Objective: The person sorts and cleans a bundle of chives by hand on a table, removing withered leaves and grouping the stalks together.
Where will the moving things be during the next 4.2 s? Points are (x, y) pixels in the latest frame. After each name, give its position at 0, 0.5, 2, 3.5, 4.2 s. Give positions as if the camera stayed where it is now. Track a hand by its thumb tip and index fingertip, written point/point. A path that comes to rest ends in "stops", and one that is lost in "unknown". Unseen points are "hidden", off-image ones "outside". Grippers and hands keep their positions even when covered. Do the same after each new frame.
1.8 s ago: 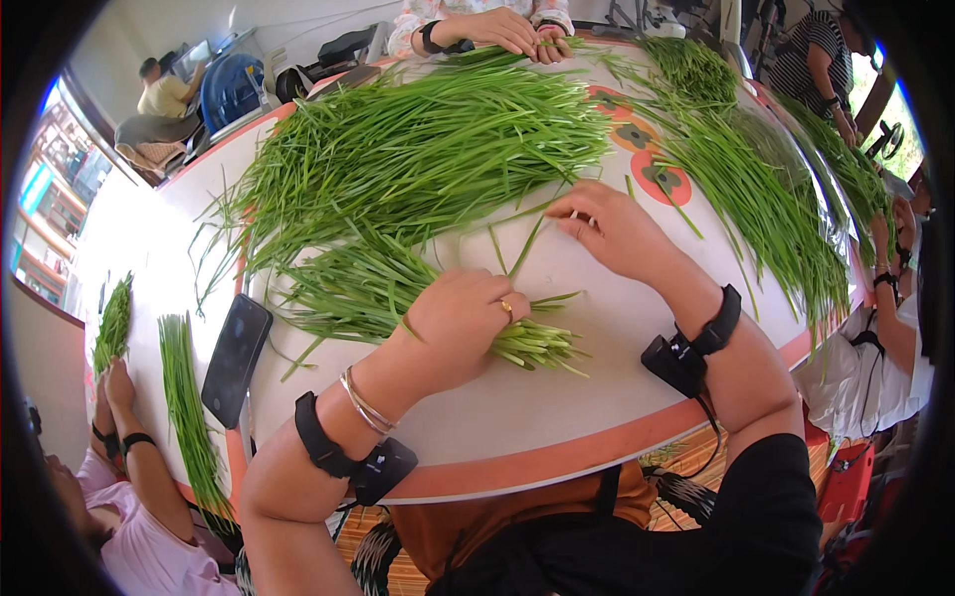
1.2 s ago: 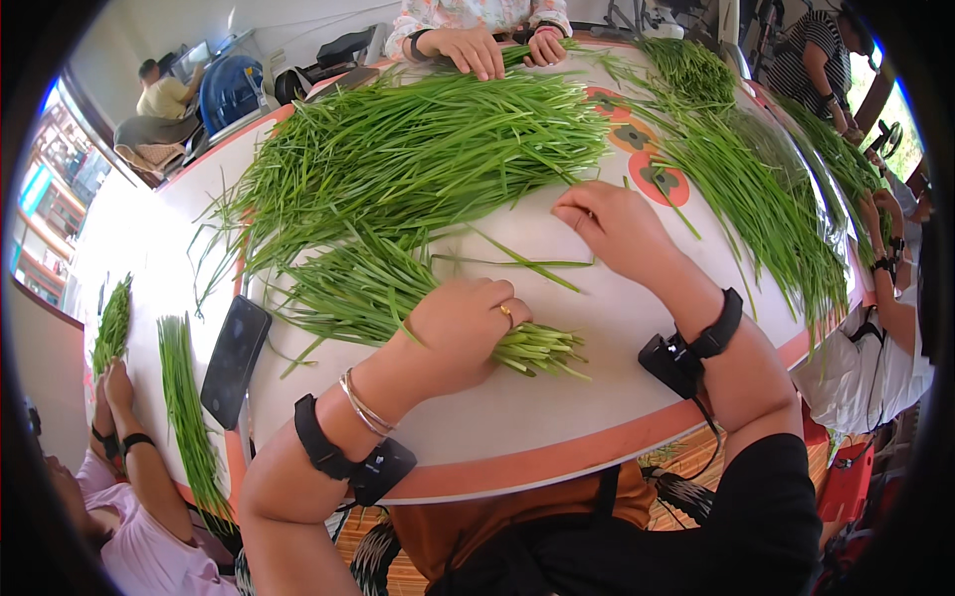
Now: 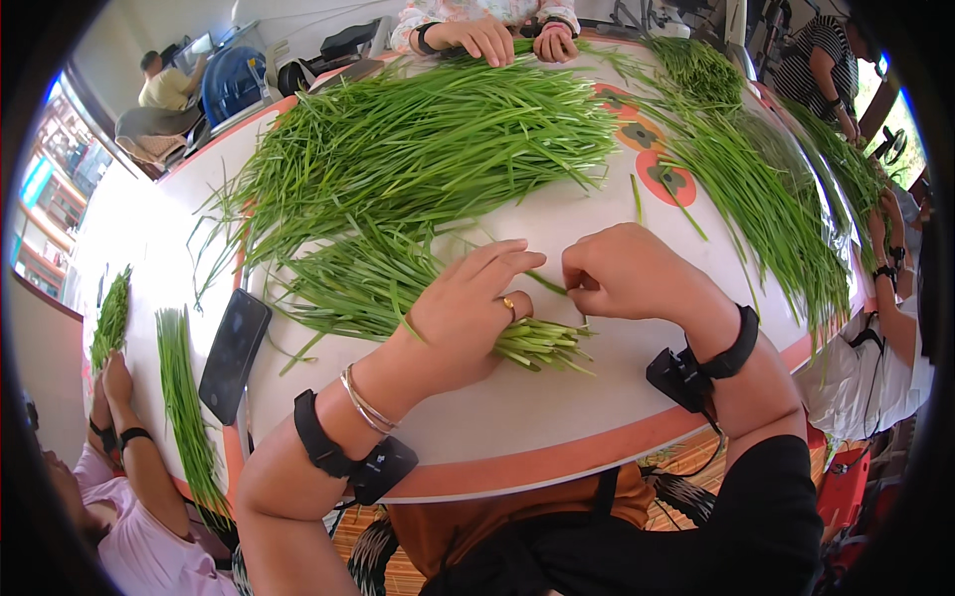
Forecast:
left hand: (499, 336)/(523, 316) (503, 347)/(527, 324) (499, 322)/(500, 298) (503, 338)/(542, 295) (508, 317)/(512, 293)
right hand: (583, 300)/(585, 286) (556, 245)/(540, 210) (568, 213)/(587, 198) (558, 186)/(566, 174) (534, 248)/(535, 243)

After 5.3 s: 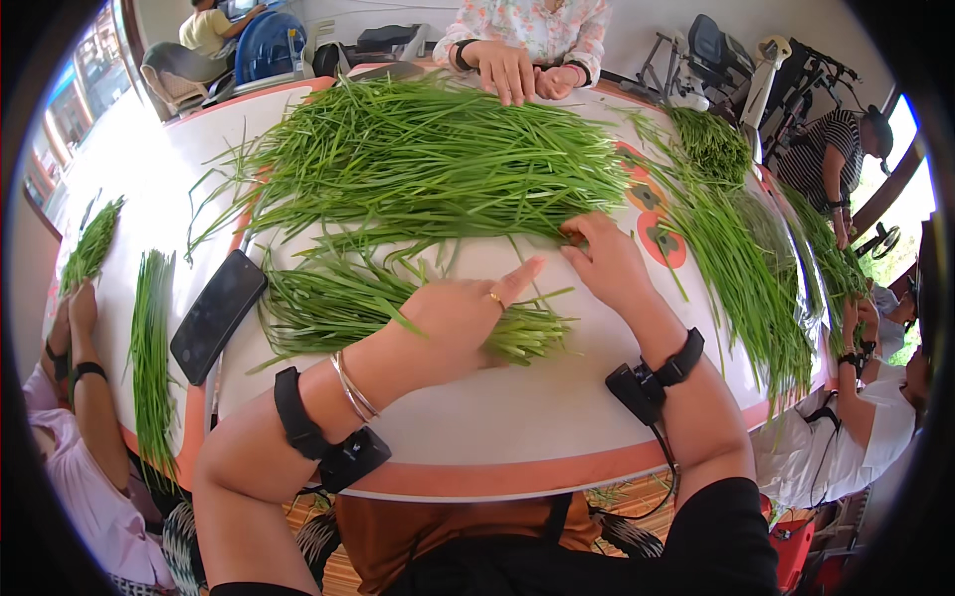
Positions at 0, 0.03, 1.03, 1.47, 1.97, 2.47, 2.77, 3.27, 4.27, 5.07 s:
single chive stalk: hidden hidden hidden (524, 264) (524, 264) (541, 280) (540, 298) hidden hidden hidden
left hand: (495, 359)/(515, 297) (496, 362)/(513, 301) (467, 349)/(483, 321) (499, 345)/(512, 315) (503, 346)/(509, 315) (499, 341)/(517, 320) (500, 355)/(506, 328) (504, 355)/(552, 296) (504, 358)/(516, 313) (504, 357)/(517, 323)
right hand: (570, 249)/(569, 223) (570, 252)/(569, 230) (642, 194)/(624, 186) (566, 233)/(562, 225) (560, 309)/(554, 297) (570, 294)/(576, 283) (572, 249)/(578, 236) (593, 226)/(598, 219) (591, 247)/(597, 234) (573, 249)/(587, 241)

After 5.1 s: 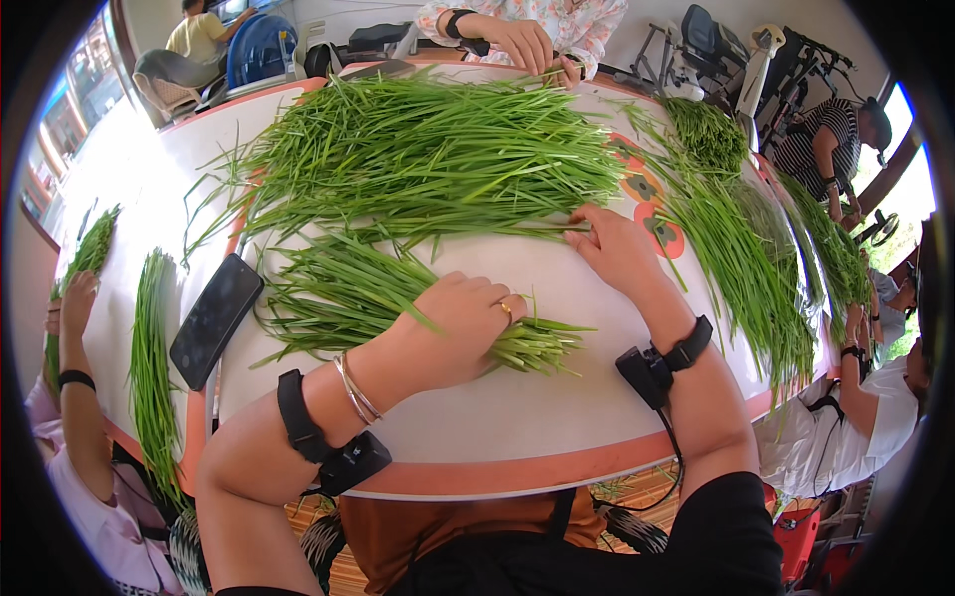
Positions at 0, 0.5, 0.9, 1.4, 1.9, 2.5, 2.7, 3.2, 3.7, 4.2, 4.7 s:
right hand: (569, 242)/(582, 234) (584, 261)/(592, 240) (594, 260)/(601, 254) (564, 331)/(560, 321) (589, 254)/(601, 248) (593, 254)/(600, 245) (554, 309)/(549, 300) (588, 237)/(596, 229) (646, 176)/(638, 185) (563, 233)/(555, 205) (552, 254)/(556, 240)

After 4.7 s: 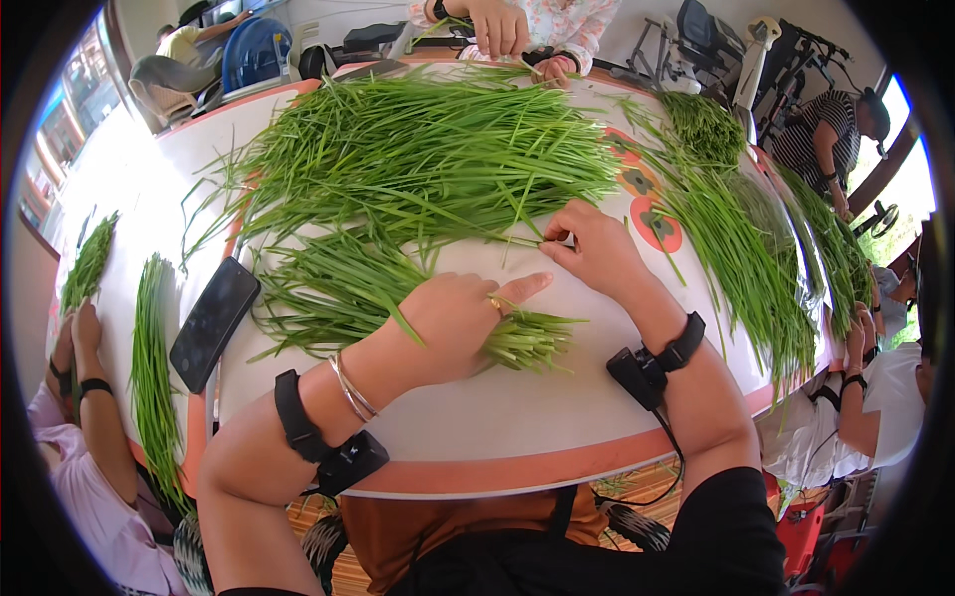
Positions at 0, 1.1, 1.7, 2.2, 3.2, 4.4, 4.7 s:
left hand: (498, 350)/(526, 293) (486, 350)/(501, 325) (482, 346)/(492, 312) (484, 346)/(489, 311) (486, 352)/(492, 322) (480, 354)/(504, 330) (479, 355)/(501, 330)
right hand: (547, 250)/(552, 236) (565, 233)/(544, 203) (583, 206)/(583, 190) (562, 258)/(571, 251) (545, 253)/(548, 244) (584, 209)/(581, 190) (554, 240)/(536, 178)

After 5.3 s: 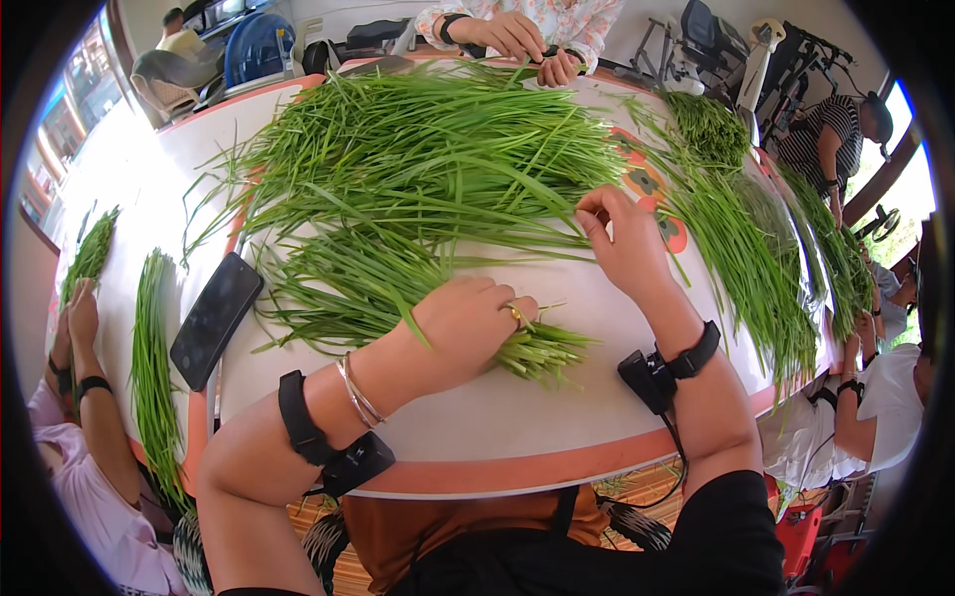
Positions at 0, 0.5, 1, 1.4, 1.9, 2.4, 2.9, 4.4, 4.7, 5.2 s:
left hand: (498, 348)/(523, 316) (481, 340)/(500, 309) (481, 323)/(502, 299) (478, 330)/(504, 300) (485, 324)/(508, 293) (498, 342)/(524, 319) (490, 347)/(540, 325) (474, 335)/(494, 306) (467, 353)/(496, 325) (481, 347)/(503, 319)
right hand: (583, 219)/(586, 208) (549, 264)/(556, 256) (542, 287)/(545, 276) (598, 236)/(605, 232) (574, 251)/(573, 245) (550, 256)/(552, 243) (526, 274)/(530, 259) (600, 251)/(605, 247) (572, 234)/(575, 232) (531, 274)/(529, 266)

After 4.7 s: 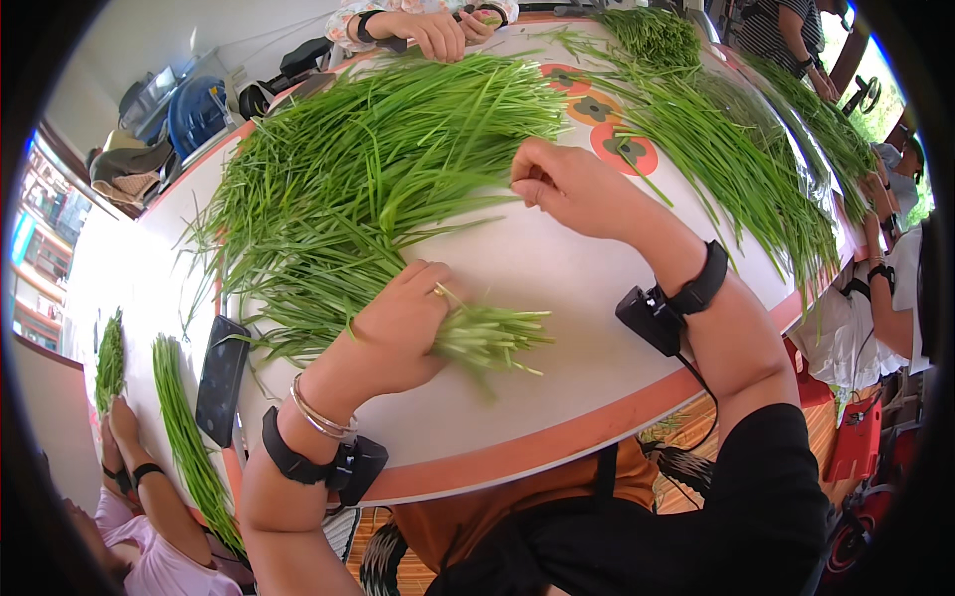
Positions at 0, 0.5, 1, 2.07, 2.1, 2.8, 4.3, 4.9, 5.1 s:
single chive stalk: hidden hidden (478, 203) (478, 203) (470, 205) (441, 233) hidden hidden hidden
left hand: (450, 344)/(467, 309) (460, 334)/(470, 302) (455, 333)/(463, 296) (455, 323)/(456, 285) (452, 324)/(454, 287) (465, 343)/(472, 308) (466, 328)/(465, 298) stops
right hand: (522, 191)/(526, 188) (491, 246)/(489, 238) (511, 288)/(505, 286) (514, 229)/(511, 225) (518, 207)/(517, 200) (479, 241)/(477, 218) (531, 184)/(532, 181) (553, 177)/(558, 175) (546, 191)/(551, 187)

